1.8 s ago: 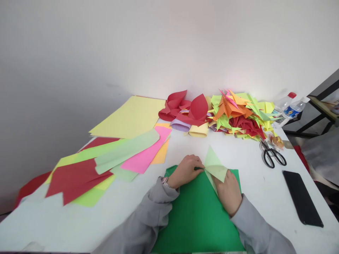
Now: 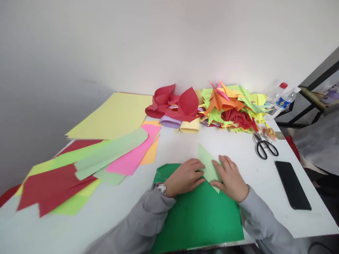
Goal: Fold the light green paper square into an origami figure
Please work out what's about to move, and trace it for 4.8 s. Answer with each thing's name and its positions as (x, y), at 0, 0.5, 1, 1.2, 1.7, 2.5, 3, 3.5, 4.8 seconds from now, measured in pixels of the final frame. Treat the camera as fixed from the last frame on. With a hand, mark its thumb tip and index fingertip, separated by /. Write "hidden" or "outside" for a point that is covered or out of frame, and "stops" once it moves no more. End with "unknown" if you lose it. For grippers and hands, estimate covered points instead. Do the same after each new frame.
left hand: (207, 179)/(203, 178) (205, 179)/(204, 184) (201, 173)/(196, 178) (205, 178)/(202, 173) (201, 164)/(205, 156) (212, 175)/(213, 171) (208, 175)/(216, 166) (210, 173)/(217, 164) (211, 173)/(216, 166)
right hand: (211, 182)/(213, 162) (212, 191)/(213, 162) (211, 190)/(214, 160) (221, 164)/(218, 156) (226, 158)/(220, 158) (220, 161)/(218, 156) (219, 162)/(214, 162) (218, 163)/(212, 158) (222, 163)/(216, 156)

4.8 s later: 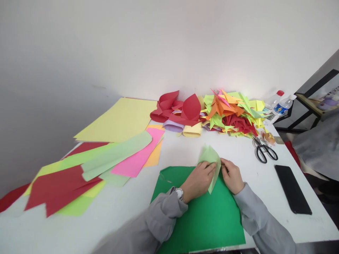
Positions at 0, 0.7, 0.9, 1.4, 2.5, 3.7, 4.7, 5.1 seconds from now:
light green origami paper: (212, 165) (212, 166) (212, 167) (209, 166) (205, 172) stops
left hand: (213, 176)/(217, 169) (215, 174)/(217, 170) (211, 170)/(215, 169) (206, 169)/(211, 162) (202, 162)/(206, 154) (203, 163)/(208, 151) (204, 159)/(207, 150) (207, 162)/(208, 150)
right hand: (223, 166)/(217, 159) (222, 166)/(217, 159) (221, 167)/(216, 160) (219, 168)/(215, 160) (209, 164)/(209, 152) (202, 168)/(205, 151) (202, 169)/(205, 152) (207, 178)/(210, 158)

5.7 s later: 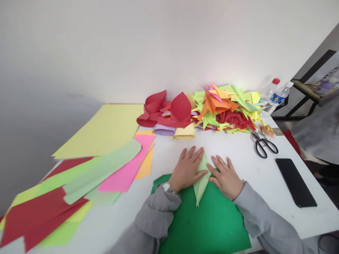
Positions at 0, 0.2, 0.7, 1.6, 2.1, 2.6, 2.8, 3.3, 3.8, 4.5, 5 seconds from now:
light green origami paper: (201, 179) (202, 179) (204, 178) (206, 173) (204, 176) (204, 179) (203, 179) (204, 179) (205, 176) stops
left hand: (207, 170)/(205, 152) (208, 172)/(206, 153) (213, 190)/(209, 159) (217, 210)/(208, 164) (214, 189)/(206, 160) (214, 190)/(207, 161) (214, 191)/(207, 161) (214, 190)/(208, 161) (215, 193)/(205, 167) (216, 194)/(205, 170) (213, 192)/(204, 171)
right hand: (209, 179)/(206, 165) (210, 176)/(206, 164) (210, 176)/(206, 162) (205, 183)/(207, 161) (207, 175)/(205, 160) (199, 160)/(201, 148) (197, 159)/(201, 146) (197, 157)/(201, 146) (199, 157)/(202, 145) (194, 162)/(198, 147) (194, 156)/(199, 143)

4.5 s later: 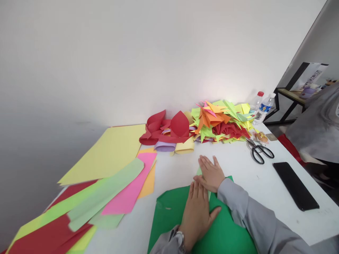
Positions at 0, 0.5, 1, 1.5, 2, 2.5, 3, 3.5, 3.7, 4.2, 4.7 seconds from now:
light green origami paper: (207, 189) (207, 188) (205, 187) (202, 183) (204, 180) stops
left hand: (220, 206)/(207, 182) (216, 205)/(205, 183) (214, 200)/(200, 184) (213, 204)/(203, 184) (213, 203)/(205, 184) (213, 202)/(206, 184) (213, 202)/(207, 184) (213, 202)/(207, 184) (213, 202)/(206, 184) (211, 202)/(207, 184) (212, 202)/(208, 186)
right hand: (195, 174)/(198, 160) (195, 169)/(199, 156) (193, 173)/(200, 155) (196, 164)/(205, 150) (202, 155)/(210, 144) (200, 177)/(206, 157) (202, 161)/(208, 148) (202, 158)/(208, 147) (203, 156)/(208, 147) (198, 162)/(205, 149) (201, 158)/(205, 149)

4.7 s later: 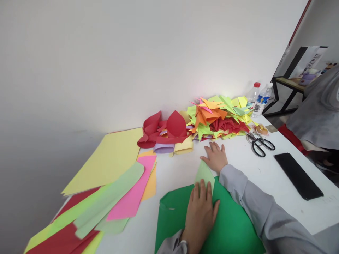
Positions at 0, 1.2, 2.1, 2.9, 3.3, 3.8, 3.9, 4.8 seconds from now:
left hand: (215, 199)/(210, 183) (222, 199)/(215, 179) (221, 199)/(215, 179) (224, 198)/(214, 178) (224, 198)/(213, 179) (221, 201)/(213, 182) (221, 204)/(213, 186) (223, 233)/(218, 219)
right hand: (201, 156)/(205, 147) (201, 157)/(205, 147) (202, 172)/(205, 153) (201, 165)/(205, 149) (196, 172)/(200, 150) (198, 156)/(202, 145) (198, 155)/(203, 145) (200, 153)/(203, 145)

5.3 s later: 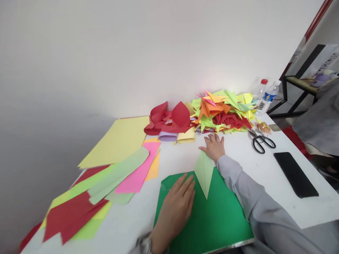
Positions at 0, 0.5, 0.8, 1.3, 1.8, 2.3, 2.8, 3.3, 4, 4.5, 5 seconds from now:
light green origami paper: (204, 173) (207, 174) (208, 175) (204, 168) (204, 159) (202, 172) (204, 166) (206, 166) (206, 168) (207, 166) (203, 164)
left hand: (193, 192)/(199, 183) (210, 180)/(214, 165) (211, 181)/(214, 165) (217, 211)/(219, 181) (219, 218)/(220, 186) (218, 216)/(219, 183) (218, 230)/(220, 193) (210, 174)/(202, 161) (209, 181)/(208, 168) (209, 179)/(207, 169) (206, 176)/(204, 169)
right hand: (200, 145)/(205, 138) (200, 144)/(204, 138) (201, 144)/(204, 138) (200, 145)/(204, 139) (194, 187)/(187, 169) (191, 164)/(193, 149) (193, 151)/(197, 139) (197, 148)/(196, 139) (199, 163)/(197, 150) (199, 155)/(199, 143) (199, 169)/(194, 160)

